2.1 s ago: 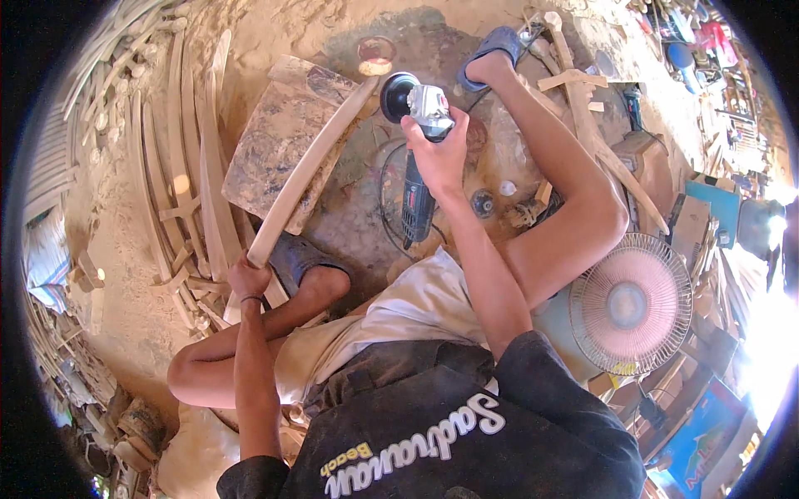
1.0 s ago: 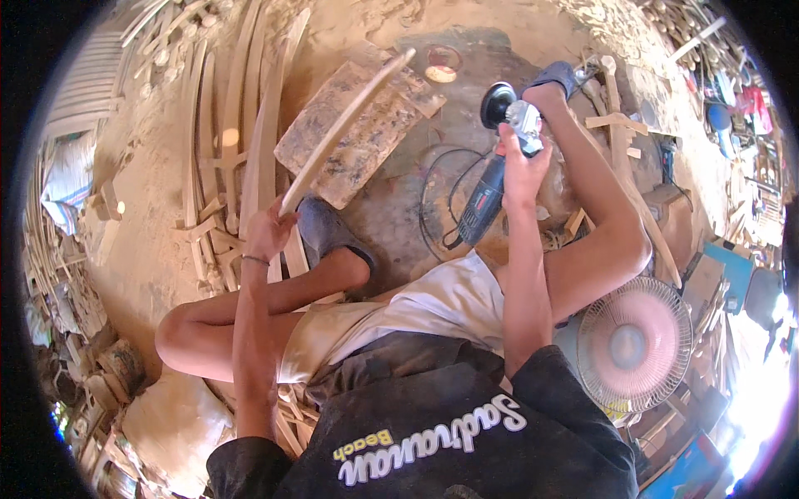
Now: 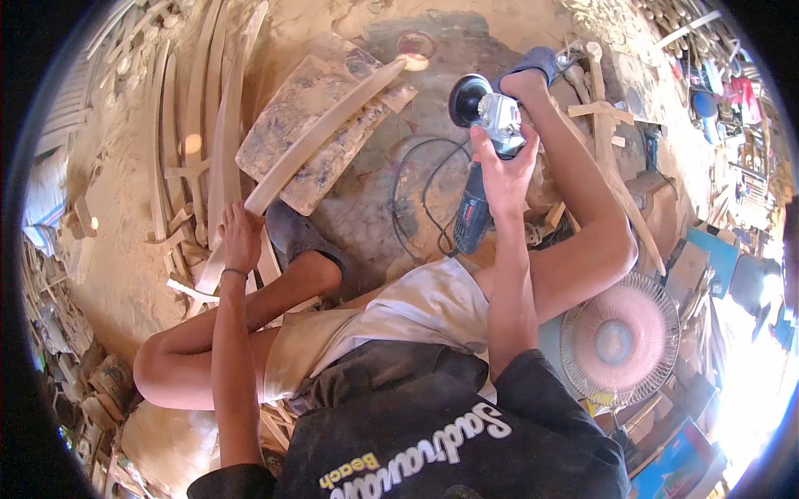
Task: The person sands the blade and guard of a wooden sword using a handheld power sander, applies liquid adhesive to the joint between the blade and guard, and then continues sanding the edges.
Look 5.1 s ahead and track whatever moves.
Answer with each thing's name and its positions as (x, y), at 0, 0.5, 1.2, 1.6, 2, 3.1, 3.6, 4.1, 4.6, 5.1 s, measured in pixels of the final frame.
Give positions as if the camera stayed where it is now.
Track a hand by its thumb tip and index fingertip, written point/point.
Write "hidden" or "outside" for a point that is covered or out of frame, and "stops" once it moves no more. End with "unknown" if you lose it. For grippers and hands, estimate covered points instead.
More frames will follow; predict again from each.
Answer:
curved wooden sword with crossguard: (292, 160) (322, 183) (322, 185) (321, 186) (313, 192) (308, 163) (327, 164) (322, 177) (330, 167) (323, 169)
blue angle grinder with sanding disc: (487, 165) (505, 162) (462, 181) (467, 178) (477, 184) (468, 160) (355, 201) (355, 198) (429, 151) (402, 159)
left hand: (259, 216)/(242, 201) (280, 237)/(267, 220) (281, 243)/(266, 225) (281, 243)/(265, 221) (281, 247)/(261, 222) (292, 210)/(265, 186) (312, 230)/(289, 222) (311, 229)/(288, 219) (311, 222)/(284, 210) (305, 224)/(278, 210)
right hand: (477, 127)/(513, 122) (495, 121)/(532, 118) (458, 149)/(493, 149) (463, 143)/(495, 146) (473, 146)/(504, 147) (444, 133)/(495, 104) (346, 218)/(352, 164) (346, 208)/(355, 158) (392, 131)/(436, 88) (369, 164)/(401, 122)

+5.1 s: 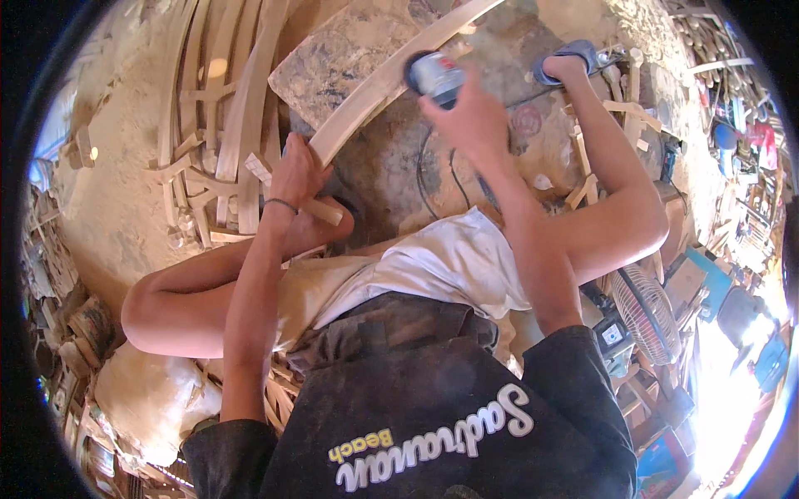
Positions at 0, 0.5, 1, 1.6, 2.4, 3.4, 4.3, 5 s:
curved wooden sword with crossguard: (362, 105) (347, 95) (344, 86) (352, 106) (227, 1) hidden (301, 175) (377, 84)
blue angle grinder with sanding disc: (456, 106) (544, 121) (497, 110) (419, 105) (593, 148) hidden (523, 58) (514, 57)
left hand: (331, 159)/(305, 140) (292, 162)/(283, 159) (289, 121)/(285, 129) (308, 140)/(298, 145) (208, 101)/(178, 87) unknown
right hand: (422, 103)/(461, 71) (524, 80)/(570, 79) (471, 83)/(523, 59) (397, 109)/(434, 69) (617, 93)/(597, 70) unknown

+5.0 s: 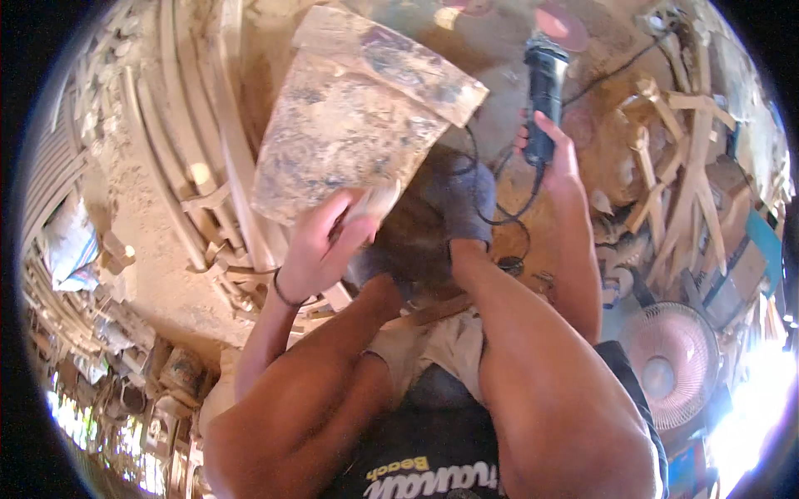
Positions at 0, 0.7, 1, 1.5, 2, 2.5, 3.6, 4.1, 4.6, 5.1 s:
curved wooden sword with crossguard: (362, 212) (270, 373) (285, 369) (313, 176) (328, 174) (317, 158) (354, 148) (363, 147) (364, 136) (352, 126)
blue angle grinder with sanding disc: (546, 90) (534, 85) (549, 93) (562, 52) (549, 48) stops
left hand: (373, 216)/(368, 209) (280, 380)/(288, 349) (287, 377)/(300, 351) (296, 129)/(268, 87) (286, 277)/(270, 262) (346, 172)/(291, 144) (309, 238)/(307, 243) (321, 242)/(319, 249) (318, 236)/(322, 252) (321, 245)/(322, 256)
right hand: (539, 109)/(520, 110) (533, 111)/(517, 108) (544, 118)/(530, 113) (560, 77)/(578, 83) (520, 200)/(525, 177) (516, 208)/(512, 185) (492, 135)/(488, 125) (389, 143)/(382, 78) (385, 208)/(371, 158) (591, 204)/(595, 208)

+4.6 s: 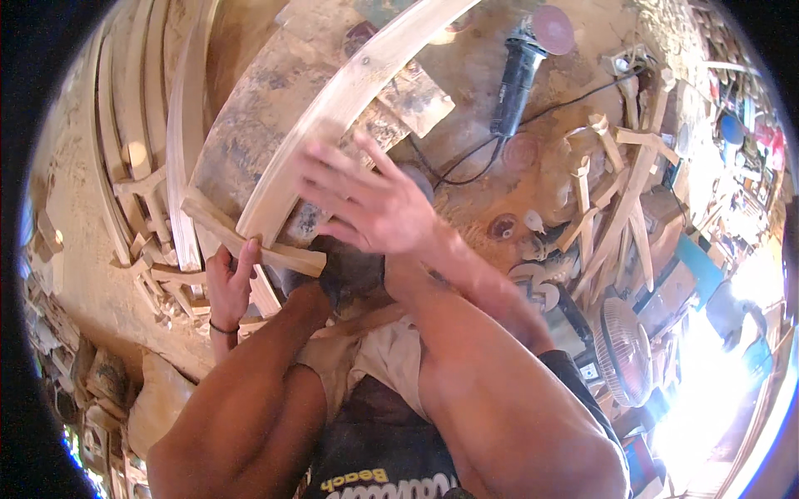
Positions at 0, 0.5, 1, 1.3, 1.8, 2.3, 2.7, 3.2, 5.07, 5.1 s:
curved wooden sword with crossguard: (312, 135) (301, 123) (317, 141) (310, 149) (309, 153) (310, 147) (310, 149) (308, 150) (252, 122) (249, 127)
small white glue bottle: (533, 221) (533, 221) (500, 172) (405, 118) (396, 115) (401, 120) (414, 118) (416, 117) (449, 64) (449, 64)
left hand: (253, 236)/(254, 254) (254, 246)/(253, 259) (279, 264)/(267, 255) (279, 264)/(265, 249) (278, 262)/(263, 248) (265, 251)/(260, 255) (265, 248)/(261, 255) (263, 247)/(256, 261) (236, 257)/(230, 254) (236, 259)/(230, 255)
right hand: (330, 211)/(325, 157) (522, 224)/(525, 227) (484, 170)/(493, 161) (385, 121)/(409, 113) (373, 118)/(400, 117) (380, 124)/(407, 122) (395, 120)/(420, 120) (395, 118)/(418, 114) outside outside

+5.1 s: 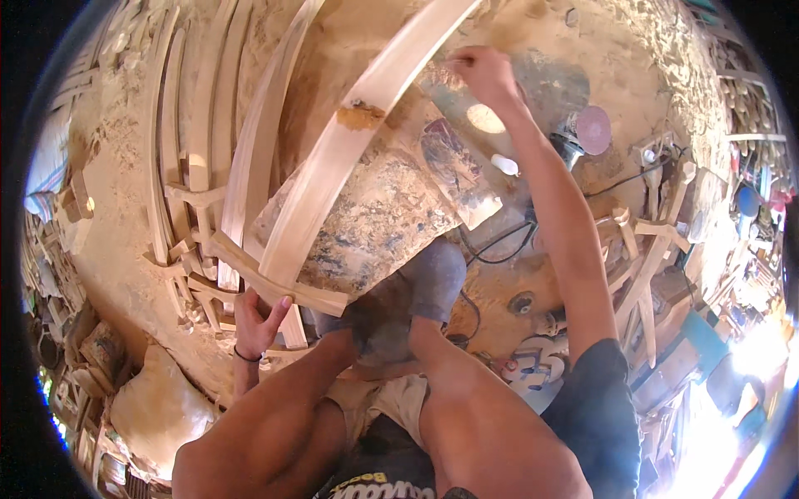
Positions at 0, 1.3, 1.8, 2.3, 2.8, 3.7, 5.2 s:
curved wooden sword with crossguard: (321, 175) (371, 186) (367, 188) (374, 182) (361, 188) (363, 180) (350, 184)
left hand: (288, 293)/(280, 287) (313, 289)/(295, 285) (312, 288)/(296, 283) (317, 296)/(305, 279) (305, 287)/(286, 261) (295, 298)/(278, 279) (296, 301)/(292, 304)
right hand: (455, 63)/(454, 50) (408, 220)/(439, 130) (386, 221)/(411, 134) (441, 172)/(507, 114) (385, 221)/(392, 141) (552, 155)/(564, 140) (430, 70)/(435, 55)

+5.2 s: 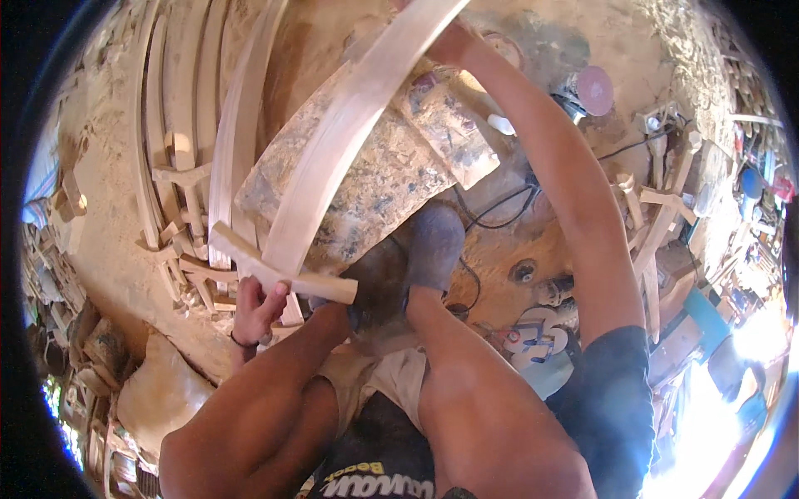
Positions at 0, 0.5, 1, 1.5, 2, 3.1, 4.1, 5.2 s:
curved wooden sword with crossguard: (330, 157) (338, 176) (342, 175) (341, 174) (341, 163) (333, 176) (331, 176) (301, 152)
small white glue bottle: (501, 125) (501, 125) (501, 125) (501, 125) (501, 125) (427, 119) (437, 131) (503, 96)
left hand: (284, 282)/(281, 287) (311, 286)/(302, 279) (316, 284)/(311, 277) (310, 279)/(308, 273) (305, 282)/(299, 270) (300, 285)/(282, 269) (297, 284)/(276, 278) (286, 283)/(278, 275)
right hand: (404, 38)/(408, 22) (479, 42)/(479, 37) (412, 74)/(409, 60) (354, 176)/(361, 90) (554, 118)/(568, 109) (421, 128)/(436, 107) (428, 142)/(446, 123) (506, 102)/(518, 94)

